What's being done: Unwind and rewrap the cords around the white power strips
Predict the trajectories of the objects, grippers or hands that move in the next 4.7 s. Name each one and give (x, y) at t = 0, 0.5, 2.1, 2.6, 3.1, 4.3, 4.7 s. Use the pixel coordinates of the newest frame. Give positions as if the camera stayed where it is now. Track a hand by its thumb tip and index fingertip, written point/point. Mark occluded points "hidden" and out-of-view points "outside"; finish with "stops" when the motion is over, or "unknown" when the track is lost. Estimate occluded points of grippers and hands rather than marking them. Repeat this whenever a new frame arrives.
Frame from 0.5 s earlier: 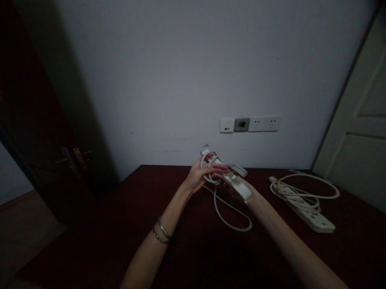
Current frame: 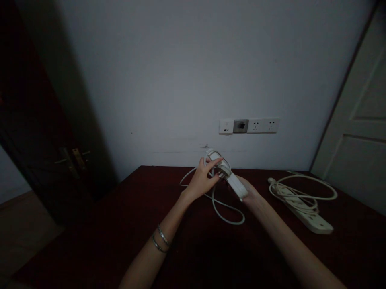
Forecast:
white power strip with blue sockets and cord: (229, 176) (230, 180) hidden (233, 169) (234, 169) (236, 180) (223, 193)
left hand: (219, 175)/(223, 159) (218, 170)/(219, 166) unknown

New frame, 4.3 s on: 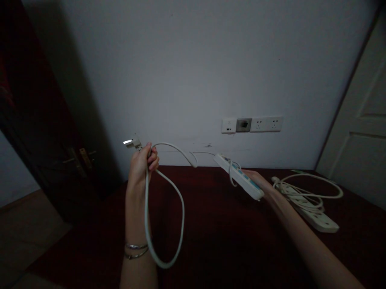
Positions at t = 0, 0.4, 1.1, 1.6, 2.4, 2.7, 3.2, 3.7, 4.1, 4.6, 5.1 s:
white power strip with blue sockets and cord: (239, 177) (227, 190) (239, 179) (233, 171) (245, 186) (242, 187) (242, 193) (241, 193) (240, 195) (240, 198) (240, 202)
left hand: (152, 142)/(155, 151) (162, 148)/(164, 154) (151, 150)/(155, 155) (201, 157)/(203, 161) (189, 156)/(186, 158) (175, 162)/(172, 162) (190, 166)/(186, 162) (184, 164)/(180, 160) (187, 156)/(183, 160) (191, 137)/(191, 139) (157, 83)/(165, 92)
right hand: (238, 173)/(235, 175) (225, 178)/(223, 182) (238, 168)/(238, 173) (233, 163)/(232, 163) (245, 180)/(241, 178) (243, 181)/(239, 182) (241, 186)/(239, 189) (241, 188)/(242, 191) (244, 190)/(249, 194) (196, 162)/(192, 164) (177, 142)/(171, 145)

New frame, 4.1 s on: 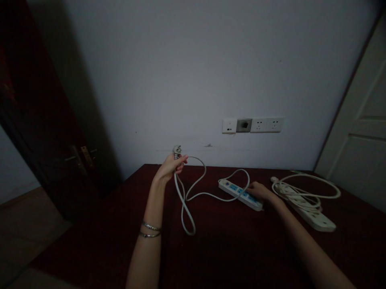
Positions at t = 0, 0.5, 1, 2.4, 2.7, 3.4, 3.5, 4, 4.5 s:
white power strip with blue sockets and cord: (240, 194) (240, 197) (240, 200) (208, 174) (210, 178) (209, 184) (209, 184) (191, 176) (185, 177)
left hand: (188, 155)/(184, 159) (193, 136)/(192, 138) (160, 83)/(167, 92) (207, 180)/(197, 172) (210, 184)/(199, 175) (214, 193)/(215, 187) (216, 198)/(215, 188) (193, 186)/(195, 180) (199, 165)/(194, 159)
right hand: (244, 190)/(248, 194) (197, 161)/(193, 164) (179, 141)/(174, 144) unknown

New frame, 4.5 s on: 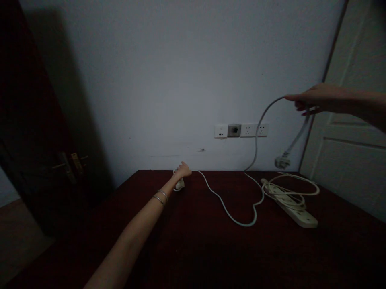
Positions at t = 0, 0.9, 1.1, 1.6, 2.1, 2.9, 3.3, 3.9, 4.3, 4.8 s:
white power strip with blue sockets and cord: (179, 181) (177, 177) (177, 176) stops
left hand: (193, 169)/(188, 163) (218, 169)/(222, 178) (205, 159)/(210, 167) (171, 144)/(178, 149) (156, 150)/(159, 153) (209, 173)/(208, 173) (205, 166)/(206, 169) (201, 157)/(202, 164) (198, 164)/(202, 166) (218, 170)/(222, 174)
right hand: (284, 103)/(295, 104) (226, 129)/(227, 137) (235, 138)/(233, 143) (222, 166)/(220, 172) (233, 168)/(229, 170) (215, 173)/(213, 187) (221, 168)/(217, 174) (222, 160)/(218, 168) (229, 156)/(225, 165) (247, 144)/(244, 151)

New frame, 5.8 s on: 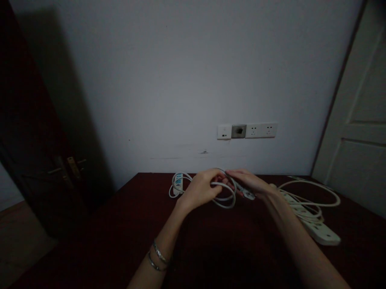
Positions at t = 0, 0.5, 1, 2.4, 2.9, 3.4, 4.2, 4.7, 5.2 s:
left hand: (220, 186)/(226, 181) (206, 177)/(209, 168) (206, 171)/(202, 181) (202, 163)/(204, 175) (215, 174)/(207, 185) (209, 178)/(207, 181) (203, 194)/(205, 197) (214, 183)/(220, 169) (214, 186)/(213, 188)
right hand: (224, 171)/(224, 183) (217, 187)/(214, 189) (216, 184)/(213, 182) (220, 168)/(225, 183) (215, 175)/(219, 187) (226, 164)/(232, 175) (251, 157)/(253, 160) (213, 174)/(214, 188) (214, 184)/(215, 190)

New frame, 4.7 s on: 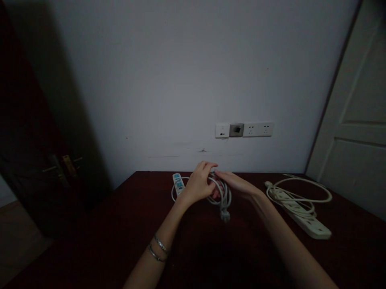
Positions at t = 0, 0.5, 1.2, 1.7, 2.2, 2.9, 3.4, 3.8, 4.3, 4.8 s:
white power strip with blue sockets and cord: (179, 185) (179, 185) (181, 188) (178, 192) (181, 194) (179, 190) stops
left hand: (212, 180)/(218, 167) (212, 183)/(211, 185) (211, 177)/(210, 179) (209, 176)/(199, 180) (191, 155)/(187, 165) (212, 166)/(206, 174) (205, 160)/(201, 176) (201, 163)/(201, 177) (202, 159)/(206, 172) (206, 160)/(205, 175)
right hand: (212, 172)/(212, 185) (213, 181)/(213, 187) (218, 167)/(219, 175) (216, 185)/(220, 188) (218, 176)/(224, 184) (224, 161)/(227, 170) (220, 162)/(227, 174) (217, 163)/(226, 175) (222, 160)/(227, 174) (222, 159)/(228, 175)

